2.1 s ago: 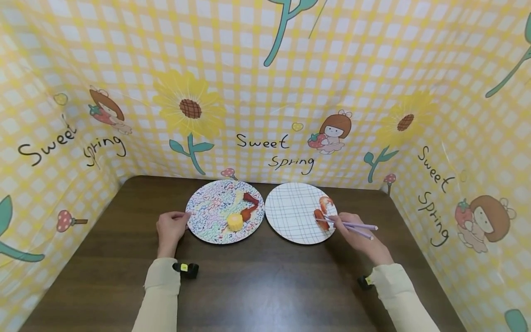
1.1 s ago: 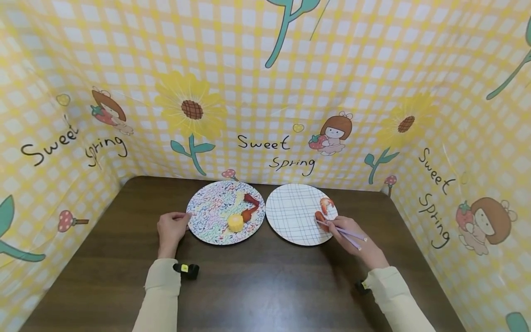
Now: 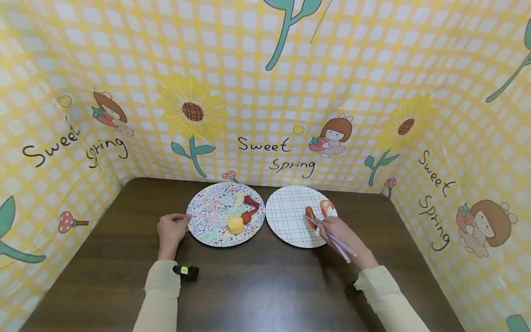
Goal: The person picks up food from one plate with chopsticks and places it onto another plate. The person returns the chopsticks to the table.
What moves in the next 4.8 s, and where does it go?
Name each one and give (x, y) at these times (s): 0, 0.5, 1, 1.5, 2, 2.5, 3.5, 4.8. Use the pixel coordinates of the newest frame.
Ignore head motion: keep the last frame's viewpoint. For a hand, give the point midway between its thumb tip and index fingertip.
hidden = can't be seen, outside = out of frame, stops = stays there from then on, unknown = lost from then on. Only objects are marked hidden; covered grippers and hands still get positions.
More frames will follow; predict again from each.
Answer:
pair of purple chopsticks: (331, 238) (330, 238) (327, 237) (325, 234) (321, 233) (312, 231) (282, 220) (248, 235)
reddish-brown chicken wing: (311, 218) (309, 216) (306, 214) (303, 212) (299, 210) (290, 209) (263, 202) (223, 219)
right hand: (309, 224) (308, 224) (305, 222) (304, 223) (299, 222) (289, 220) (263, 213) (223, 224)

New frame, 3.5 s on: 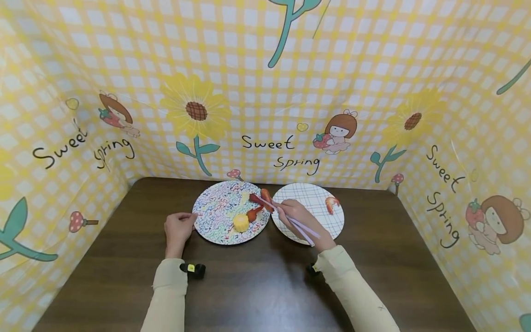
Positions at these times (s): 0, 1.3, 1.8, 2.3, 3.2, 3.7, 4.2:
pair of purple chopsticks: (287, 219) (253, 233) (243, 240) (241, 238) (241, 244) stops
reddish-brown chicken wing: (267, 200) (228, 217) (225, 222) (228, 221) (223, 227) stops
right hand: (268, 211) (228, 223) (222, 232) (224, 228) (218, 234) (221, 231) (217, 241)

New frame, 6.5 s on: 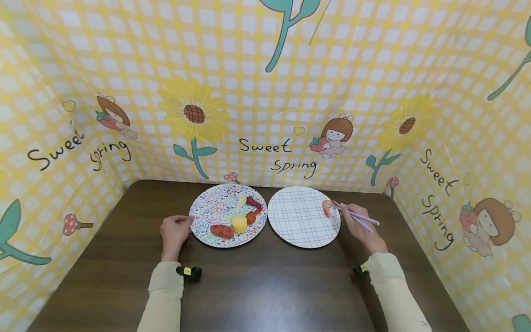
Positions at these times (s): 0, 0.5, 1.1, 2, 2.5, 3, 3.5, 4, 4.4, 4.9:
pair of purple chopsticks: (353, 215) (350, 219) (350, 220) (353, 212) (346, 217) (341, 225) (338, 220) (339, 218) (335, 214) (333, 219)
orange and white shrimp: (328, 207) (324, 209) (322, 209) (321, 210) (319, 209) (314, 211) (312, 205) (312, 209) (308, 205) (307, 201)
right hand: (331, 210) (330, 214) (326, 216) (329, 207) (322, 215) (318, 219) (318, 217) (319, 217) (315, 213) (311, 212)

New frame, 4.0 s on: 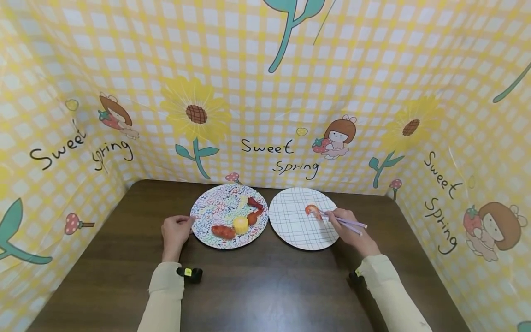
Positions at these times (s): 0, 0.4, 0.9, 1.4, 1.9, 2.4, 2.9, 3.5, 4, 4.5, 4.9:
pair of purple chopsticks: (341, 220) (337, 216) (335, 220) (335, 223) (333, 223) (329, 223) (325, 222) (317, 219) (306, 217) (291, 221) (279, 221)
orange and white shrimp: (314, 210) (310, 206) (309, 202) (308, 201) (307, 199) (302, 199) (296, 198) (288, 196) (275, 195) (261, 200) (248, 203)
right hand: (320, 219) (317, 215) (312, 213) (313, 214) (312, 214) (306, 212) (302, 214) (292, 207) (280, 208) (268, 214) (257, 215)

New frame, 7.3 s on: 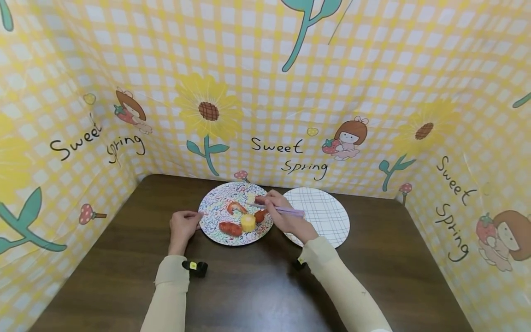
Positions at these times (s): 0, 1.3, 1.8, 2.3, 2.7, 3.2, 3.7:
pair of purple chopsticks: (276, 208) (342, 215) (362, 226) (364, 234) stops
right hand: (252, 199) (329, 221) (351, 227) (356, 234) (352, 234) stops

